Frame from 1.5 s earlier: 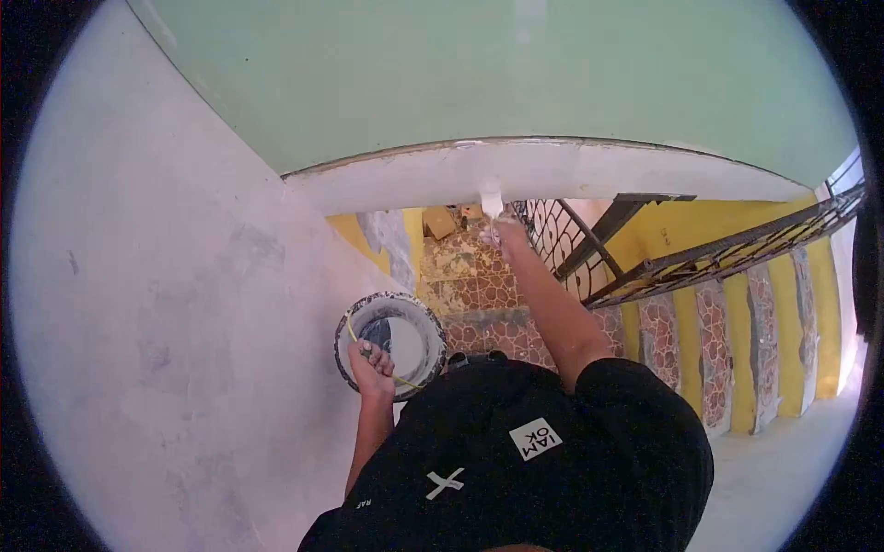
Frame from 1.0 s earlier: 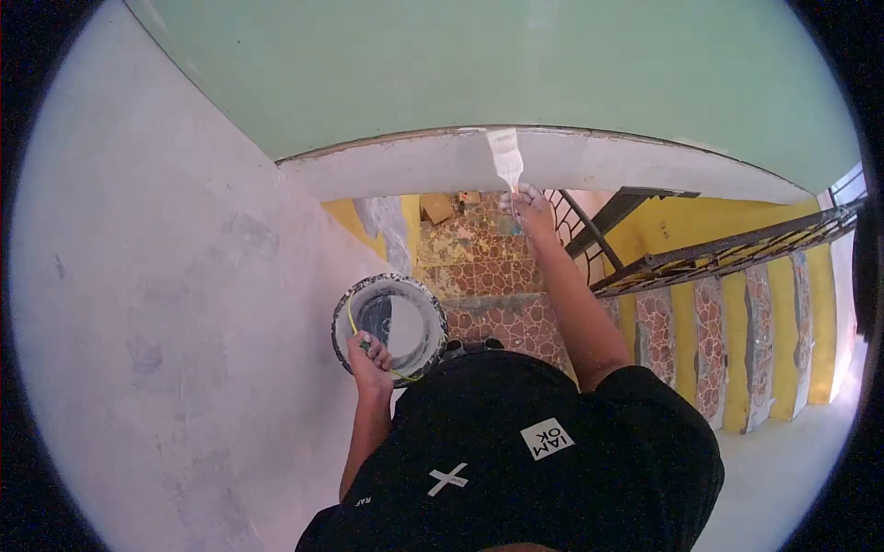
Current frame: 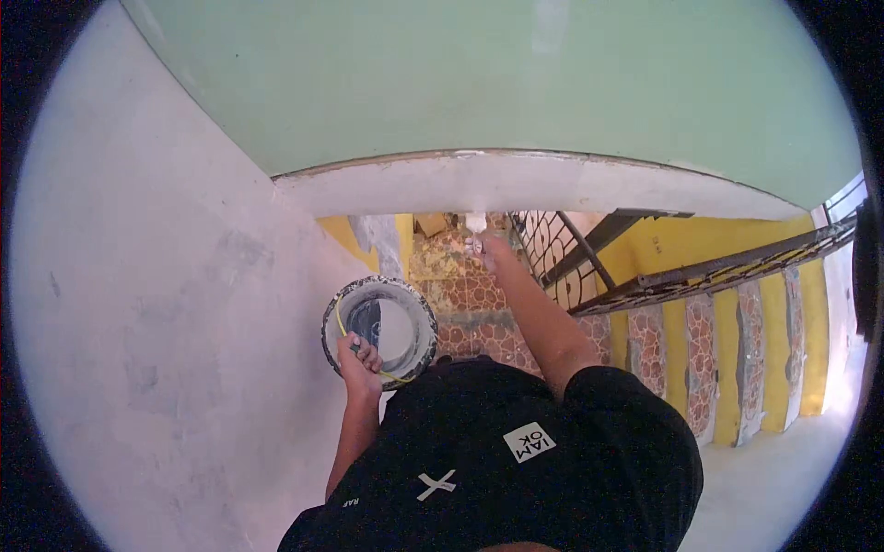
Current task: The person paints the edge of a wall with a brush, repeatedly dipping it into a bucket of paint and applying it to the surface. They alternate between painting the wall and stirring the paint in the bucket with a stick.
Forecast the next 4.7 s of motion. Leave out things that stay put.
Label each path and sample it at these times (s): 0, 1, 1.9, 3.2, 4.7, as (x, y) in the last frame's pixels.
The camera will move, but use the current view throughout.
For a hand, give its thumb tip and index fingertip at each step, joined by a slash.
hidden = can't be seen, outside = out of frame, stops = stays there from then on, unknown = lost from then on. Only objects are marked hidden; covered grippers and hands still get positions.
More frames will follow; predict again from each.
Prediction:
white paintbrush: (477, 226) (475, 204) (492, 210) (489, 224) hidden
paint-splattered bucket with yellow handle: (380, 331) (382, 337) (404, 333) (391, 322) (362, 339)
left hand: (350, 334)/(356, 344) (360, 344)/(362, 354) (383, 343)/(382, 348) (372, 336)/(369, 339) (396, 363)/(389, 363)
right hand: (474, 228)/(470, 233) (473, 228)/(471, 225) (490, 227)/(487, 228) (488, 233)/(485, 235) (403, 329)/(401, 317)

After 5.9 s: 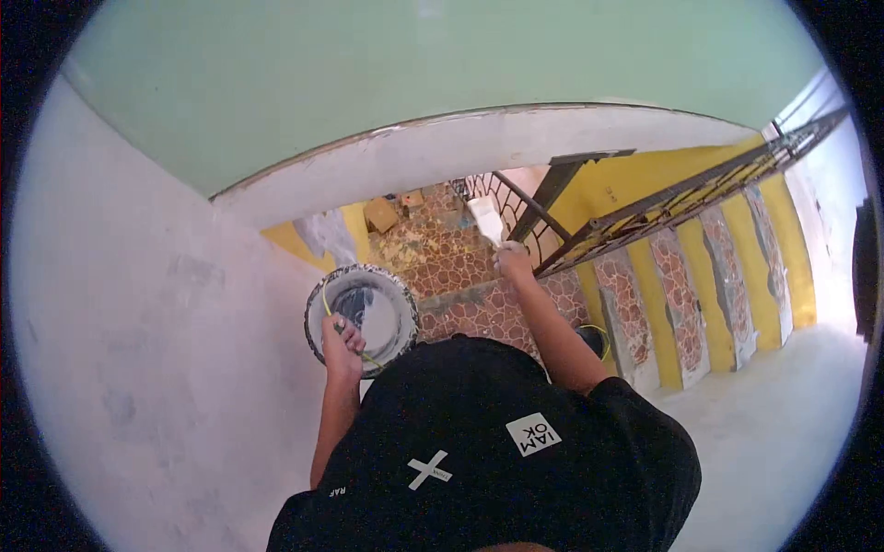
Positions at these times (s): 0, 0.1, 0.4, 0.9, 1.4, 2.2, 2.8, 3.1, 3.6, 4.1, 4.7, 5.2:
white paintbrush: (489, 224) (501, 220) (517, 220) (512, 195) (537, 141) (529, 126) (524, 167) (520, 163) (526, 122) (516, 128) (513, 177) (520, 134)
paint-splattered bucket with yellow handle: (362, 320) (363, 319) (362, 320) (360, 321) (365, 316) (376, 307) (381, 304) (380, 302) (376, 303) (377, 301) (376, 302) (368, 306)
left hand: (335, 313)/(340, 326) (335, 313)/(340, 327) (337, 315)/(340, 328) (342, 320)/(342, 329) (348, 323)/(345, 328) (350, 321)/(349, 326) (354, 315)/(351, 324) (354, 317)/(350, 323) (352, 315)/(350, 322) (353, 315)/(350, 322) (352, 316)/(350, 320) (343, 317)/(345, 325)
right hand: (498, 250)/(493, 252) (508, 245)/(503, 248) (521, 243)/(517, 247) (516, 216)/(512, 219) (543, 161)/(547, 168) (533, 147)/(540, 149) (526, 179)/(532, 185) (522, 172)/(530, 178) (531, 139)/(538, 143) (521, 148)/(527, 150) (509, 182)/(516, 188) (525, 148)/(530, 154)

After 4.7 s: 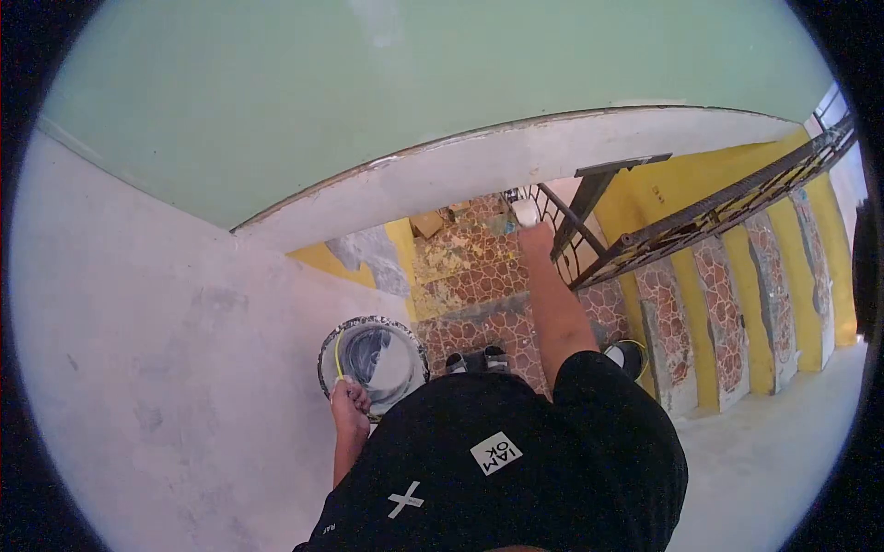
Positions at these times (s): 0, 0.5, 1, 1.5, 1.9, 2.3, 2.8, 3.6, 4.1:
white paintbrush: (526, 214) (523, 174) (504, 194) (500, 224) (518, 296) (579, 393) (523, 328) (364, 353) (381, 358)
paint-splattered bucket with yellow handle: (373, 368) (366, 371) (355, 382) (354, 381) (351, 382) (343, 386) (351, 381) (329, 394) (326, 394)
left hand: (350, 382)/(348, 386) (342, 382)/(344, 389) (348, 390)/(343, 388) (341, 390)/(341, 395) (341, 387)/(340, 392) (344, 389)/(342, 406) (351, 387)/(349, 397) (365, 416)/(358, 401) (363, 404)/(360, 391)
right hand: (522, 221)/(531, 226) (529, 192)/(537, 197) (507, 217)/(510, 219) (498, 241)/(510, 238) (515, 306)/(529, 302) (552, 373)/(563, 367) (533, 353)/(533, 348) (380, 358)/(382, 353) (393, 356)/(389, 352)

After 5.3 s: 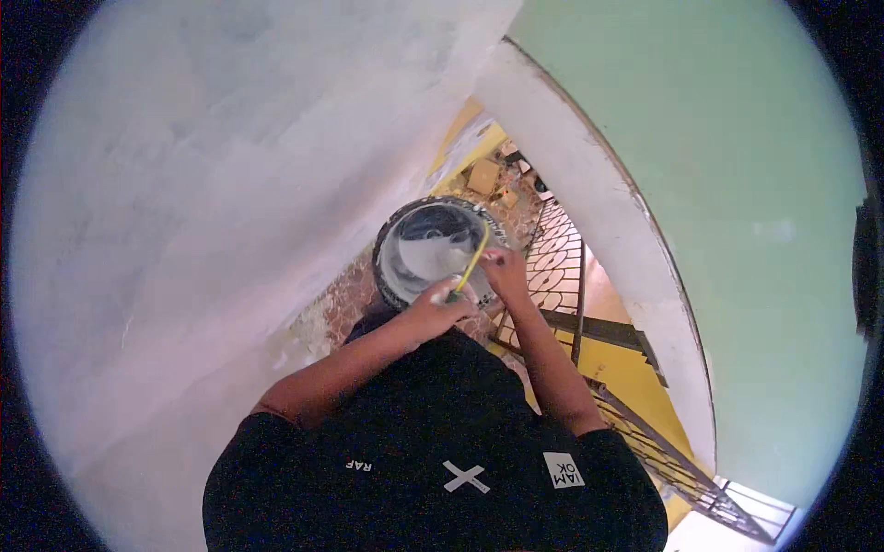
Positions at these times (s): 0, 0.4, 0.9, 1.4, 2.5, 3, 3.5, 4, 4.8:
white paintbrush: (463, 254) (489, 279) (516, 313) (555, 255) (596, 213) (602, 216) (573, 226) (571, 230) (608, 223)
paint-splattered bucket with yellow handle: (441, 257) (472, 265) (504, 297) (497, 267) (470, 237) (475, 248) (479, 250) (480, 257) (478, 263)
left hand: (474, 306)/(473, 298) (496, 254)/(489, 258) (510, 252)/(506, 253) (501, 244)/(498, 239) (469, 222)/(463, 224) (479, 230)/(473, 232) (483, 233)/(476, 234) (482, 236)/(476, 236) (481, 243)/(476, 244)
right hand: (481, 260)/(482, 257) (501, 320)/(497, 313) (508, 348)/(511, 342) (532, 282)/(531, 282) (576, 229)/(576, 230) (584, 234)/(583, 236) (555, 241)/(554, 237) (556, 241)/(553, 242) (593, 238)/(593, 238)

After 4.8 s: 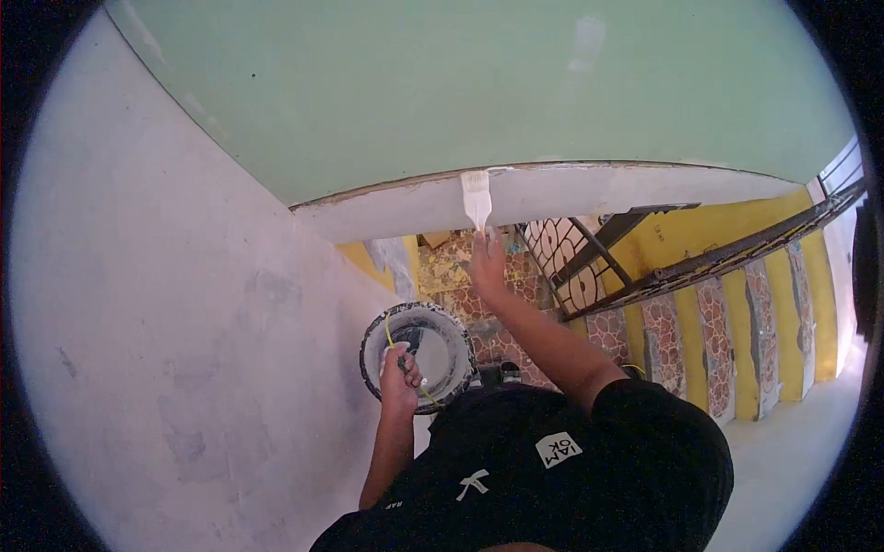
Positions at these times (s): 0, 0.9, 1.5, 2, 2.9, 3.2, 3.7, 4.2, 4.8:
white paintbrush: (478, 204) (480, 248) (477, 199) (474, 203) (481, 261) (501, 247) (494, 212) (527, 275) (491, 297)
paint-splattered bucket with yellow handle: (417, 357) (421, 349) (417, 353) (417, 350) (423, 349) (426, 357) (423, 351) (431, 357) (390, 343)
left hand: (402, 345)/(403, 347) (396, 345)/(400, 344) (399, 344)/(404, 341) (399, 344)/(404, 341) (402, 341)/(408, 342) (394, 348)/(402, 347) (395, 351)/(402, 349) (392, 351)/(401, 351) (439, 383)/(420, 393)
right hand: (481, 231)/(483, 227) (481, 268)/(483, 266) (479, 227)/(478, 230) (477, 231)/(475, 233) (483, 277)/(483, 281) (505, 271)/(506, 271) (496, 230)/(496, 230) (524, 287)/(525, 290) (529, 307)/(519, 313)

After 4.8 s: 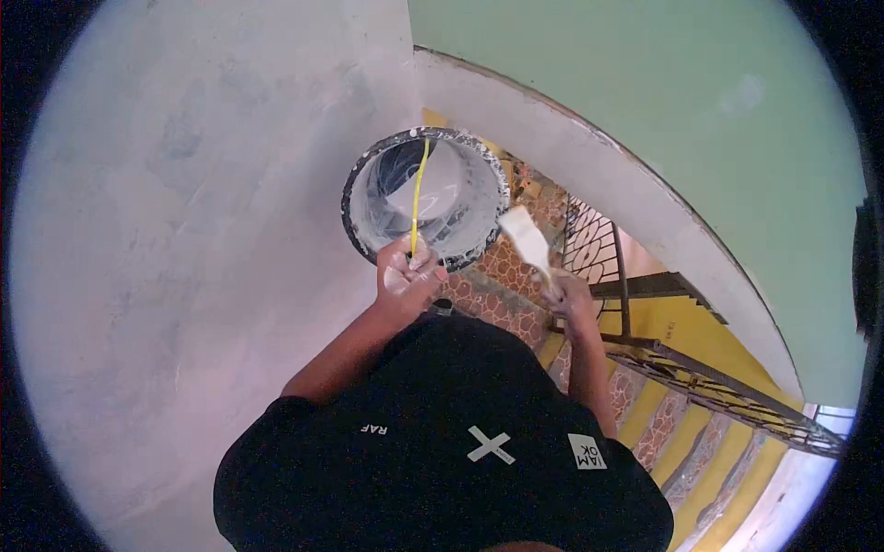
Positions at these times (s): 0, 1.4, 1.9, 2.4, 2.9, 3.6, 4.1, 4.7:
white paintbrush: (530, 243) (522, 228) (575, 204) (574, 195) (599, 173) (559, 220) (591, 155) (565, 346)
paint-splattered bucket with yellow handle: (425, 199) (453, 205) (464, 212) (462, 211) (464, 204) (470, 195) (472, 200) (462, 225)
left hand: (440, 271)/(416, 267) (453, 188)/(446, 192) (458, 183)/(452, 193) (445, 190)/(445, 195) (454, 193)/(452, 197) (437, 186)/(441, 188) (446, 195)/(454, 195) (445, 204)/(452, 204)
right hand: (556, 277)/(543, 275) (538, 253)/(525, 254) (566, 218)/(561, 222) (564, 210)/(560, 212) (584, 193)/(583, 194) (544, 232)/(551, 232) (583, 172)/(587, 169) (552, 349)/(549, 354)

